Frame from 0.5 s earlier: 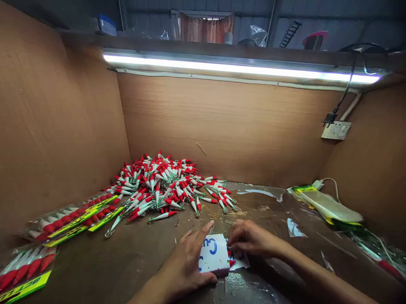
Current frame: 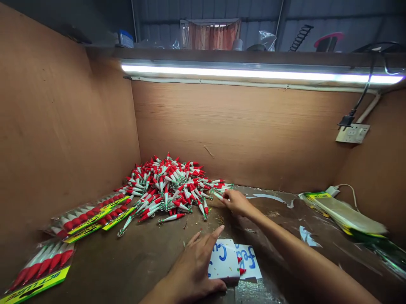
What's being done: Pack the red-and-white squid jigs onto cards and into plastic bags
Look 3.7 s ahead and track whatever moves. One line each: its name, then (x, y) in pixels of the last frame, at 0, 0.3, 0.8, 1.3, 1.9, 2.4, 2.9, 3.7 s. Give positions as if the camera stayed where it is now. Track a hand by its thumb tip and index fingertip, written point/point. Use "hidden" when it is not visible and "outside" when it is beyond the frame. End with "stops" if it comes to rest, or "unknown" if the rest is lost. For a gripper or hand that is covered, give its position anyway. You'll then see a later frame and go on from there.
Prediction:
red-and-white squid jig: (220, 198) (242, 214) (242, 262) (242, 255) stops
red-and-white squid jig: hidden hidden hidden (221, 197) (254, 236) (256, 238) (252, 237) (241, 251)
left hand: (222, 294)/(223, 229) (222, 289)/(222, 228) (222, 286)/(223, 227) (223, 293)/(222, 227) (223, 286)/(221, 224) (222, 277)/(224, 222) (223, 273)/(223, 220) (224, 286)/(223, 224)
right hand: (221, 199)/(222, 202) (249, 219)/(242, 223) (241, 256)/(238, 258) (221, 202)/(224, 200) (261, 234)/(259, 227) (263, 240)/(259, 236) (262, 237)/(258, 235) (230, 204)/(230, 203)

